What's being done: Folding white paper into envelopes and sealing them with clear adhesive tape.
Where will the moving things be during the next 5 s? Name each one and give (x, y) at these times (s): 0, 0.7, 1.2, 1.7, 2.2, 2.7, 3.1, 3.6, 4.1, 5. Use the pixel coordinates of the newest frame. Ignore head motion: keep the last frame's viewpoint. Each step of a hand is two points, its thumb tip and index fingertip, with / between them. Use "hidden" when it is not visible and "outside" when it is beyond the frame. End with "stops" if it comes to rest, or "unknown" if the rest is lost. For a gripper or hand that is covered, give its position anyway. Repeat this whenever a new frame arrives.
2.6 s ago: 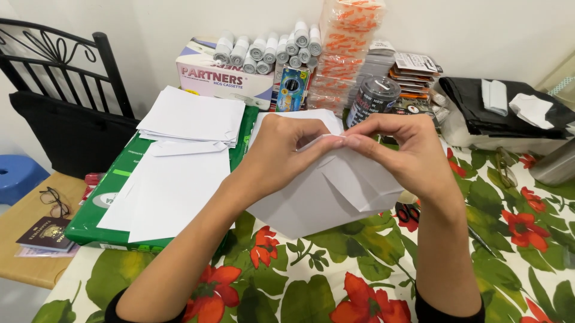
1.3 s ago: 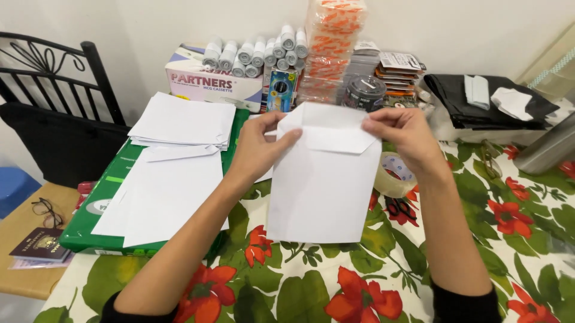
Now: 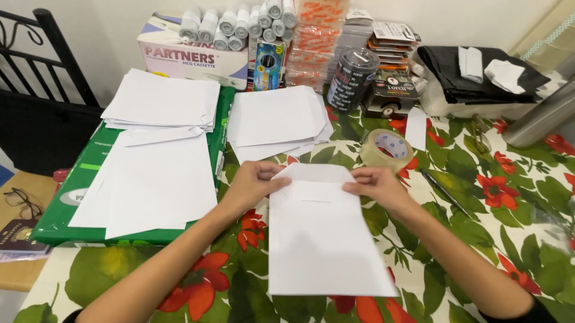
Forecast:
white folded paper envelope: (323, 229) (312, 235) (306, 229) (295, 248) (295, 247) (291, 244) (288, 242) (288, 240) stops
left hand: (290, 182)/(291, 176) (292, 180)/(298, 173) (299, 197)/(298, 187) (303, 200)/(305, 192) (298, 193)/(303, 191) (295, 187)/(300, 189) (292, 183)/(296, 184) (287, 180)/(296, 183) (287, 178)/(290, 175) (283, 172)/(281, 180)
right hand: (342, 191)/(340, 179) (318, 195)/(319, 186) (322, 188)/(324, 182) (319, 212)/(322, 206) (316, 210)/(325, 205) (307, 205)/(315, 201) (303, 202)/(308, 198) (297, 195)/(298, 191) (293, 190)/(295, 185) (292, 185)/(294, 182)

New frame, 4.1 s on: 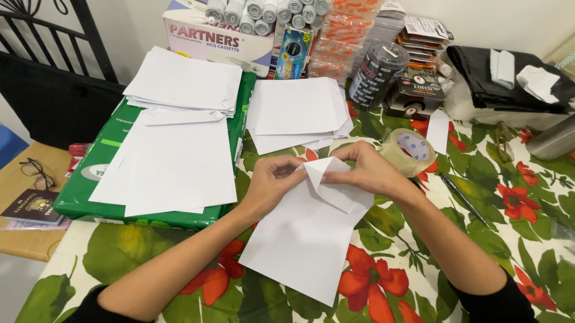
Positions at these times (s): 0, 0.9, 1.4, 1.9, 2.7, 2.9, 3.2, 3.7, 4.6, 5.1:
white folded paper envelope: (308, 230) (304, 231) (320, 225) (325, 217) (333, 228) (331, 228) (336, 229) (334, 231) (360, 207) (369, 197)
left hand: (313, 169)/(316, 166) (309, 163)/(305, 171) (313, 174)/(308, 174) (308, 173)/(302, 173) (313, 172)/(317, 166) (312, 169)/(319, 165) (312, 171)/(318, 164) (311, 167)/(319, 156) (337, 170)/(342, 165) (365, 149)/(367, 139)
right hand: (318, 182)/(320, 177) (316, 177)/(317, 174) (339, 188)/(338, 180) (364, 174)/(365, 164) (360, 182)/(360, 172) (361, 182)/(360, 172) (364, 177)/(362, 168) (363, 176)/(364, 163) (421, 177)/(419, 178) (442, 168)/(444, 168)

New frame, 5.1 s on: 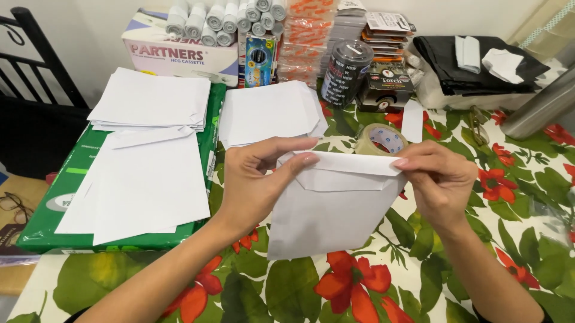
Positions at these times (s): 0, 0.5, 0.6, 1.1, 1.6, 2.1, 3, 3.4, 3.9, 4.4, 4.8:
white folded paper envelope: (329, 202) (324, 209) (321, 213) (328, 212) (325, 218) (324, 201) (312, 208) (319, 204) (310, 204) (309, 191) (314, 191)
left hand: (313, 156)/(315, 145) (317, 163)/(321, 156) (313, 161)/(318, 153) (308, 167)/(315, 163) (310, 174)/(316, 173) (305, 158)/(305, 164) (303, 155)/(305, 167) (307, 165)/(310, 166) (303, 154)/(305, 158) (284, 135)/(290, 145) (284, 137)/(286, 119)
right hand: (402, 164)/(402, 165) (365, 175)/(361, 164) (365, 172)/(361, 162) (363, 178)/(362, 162) (321, 174)/(317, 173) (372, 167)/(374, 167) (361, 175)/(357, 175) (351, 180)/(343, 180) (336, 169)/(328, 164) (370, 159)/(371, 141) (374, 158)/(371, 143)

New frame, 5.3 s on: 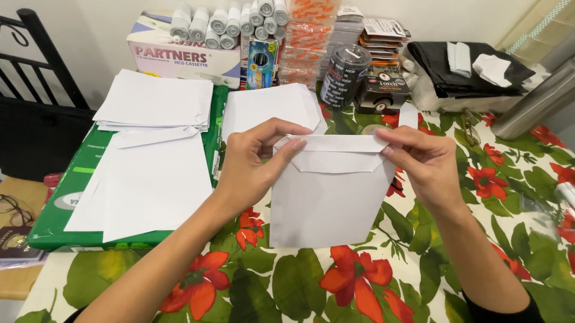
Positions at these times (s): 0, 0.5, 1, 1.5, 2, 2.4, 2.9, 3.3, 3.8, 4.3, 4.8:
white folded paper envelope: (328, 188) (320, 193) (323, 187) (311, 208) (313, 211) (312, 212) (315, 199) (308, 195) (323, 187) (320, 179) (334, 174)
left hand: (299, 142)/(305, 136) (300, 144)/(304, 142) (313, 156)/(314, 143) (319, 169)/(314, 175) (324, 171)/(321, 177) (321, 172)/(317, 177) (310, 162)/(312, 158) (295, 141)/(300, 149) (291, 148)/(296, 119) (305, 164)/(309, 146) (307, 155)/(307, 142)
right hand: (381, 151)/(380, 132) (381, 162)/(381, 162) (385, 158)/(377, 159) (364, 165)/(347, 152) (329, 180)/(338, 177) (359, 189)/(375, 183) (360, 163)/(358, 157) (343, 157)/(345, 152) (359, 146)/(361, 131) (358, 163)/(363, 146) (378, 146)/(386, 145)

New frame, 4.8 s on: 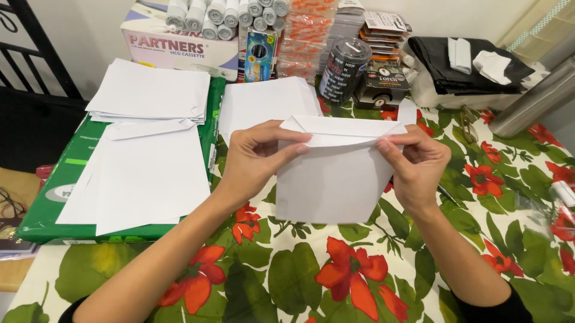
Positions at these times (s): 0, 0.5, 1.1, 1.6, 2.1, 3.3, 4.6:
white folded paper envelope: (332, 170) (331, 180) (303, 176) (302, 180) (309, 178) (311, 176) (304, 172)
left hand: (305, 150)/(305, 137) (306, 146)/(304, 134) (303, 138)/(304, 125) (296, 130)/(308, 135) (291, 134)/(299, 149) (298, 139)/(315, 128) (311, 152)/(302, 157)
right hand: (377, 143)/(385, 141) (380, 144)/(388, 148) (321, 145)/(332, 150) (311, 139)/(322, 144) (310, 146)/(318, 145) (316, 144)/(331, 144) (318, 138)/(356, 126)

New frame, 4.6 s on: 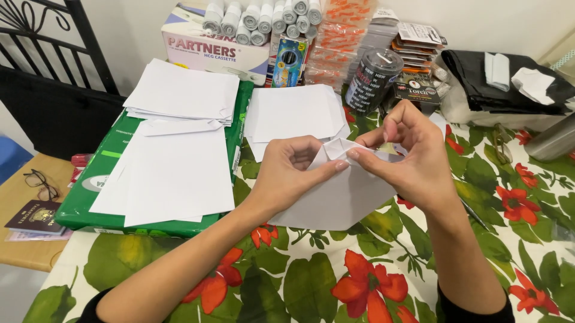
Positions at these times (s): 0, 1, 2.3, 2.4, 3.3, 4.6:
white folded paper envelope: (334, 184) (334, 188) (345, 153) (349, 160) (380, 159) (374, 180)
left hand: (344, 164)/(333, 169) (338, 156)/(321, 169) (316, 125)/(294, 144) (320, 128)/(298, 146) (318, 140)/(303, 151) (344, 170)/(339, 160)
right hand: (352, 151)/(393, 141) (349, 153)/(373, 137) (400, 124)/(402, 116) (396, 120)/(403, 121) (425, 119)/(442, 117) (386, 134)/(415, 132)

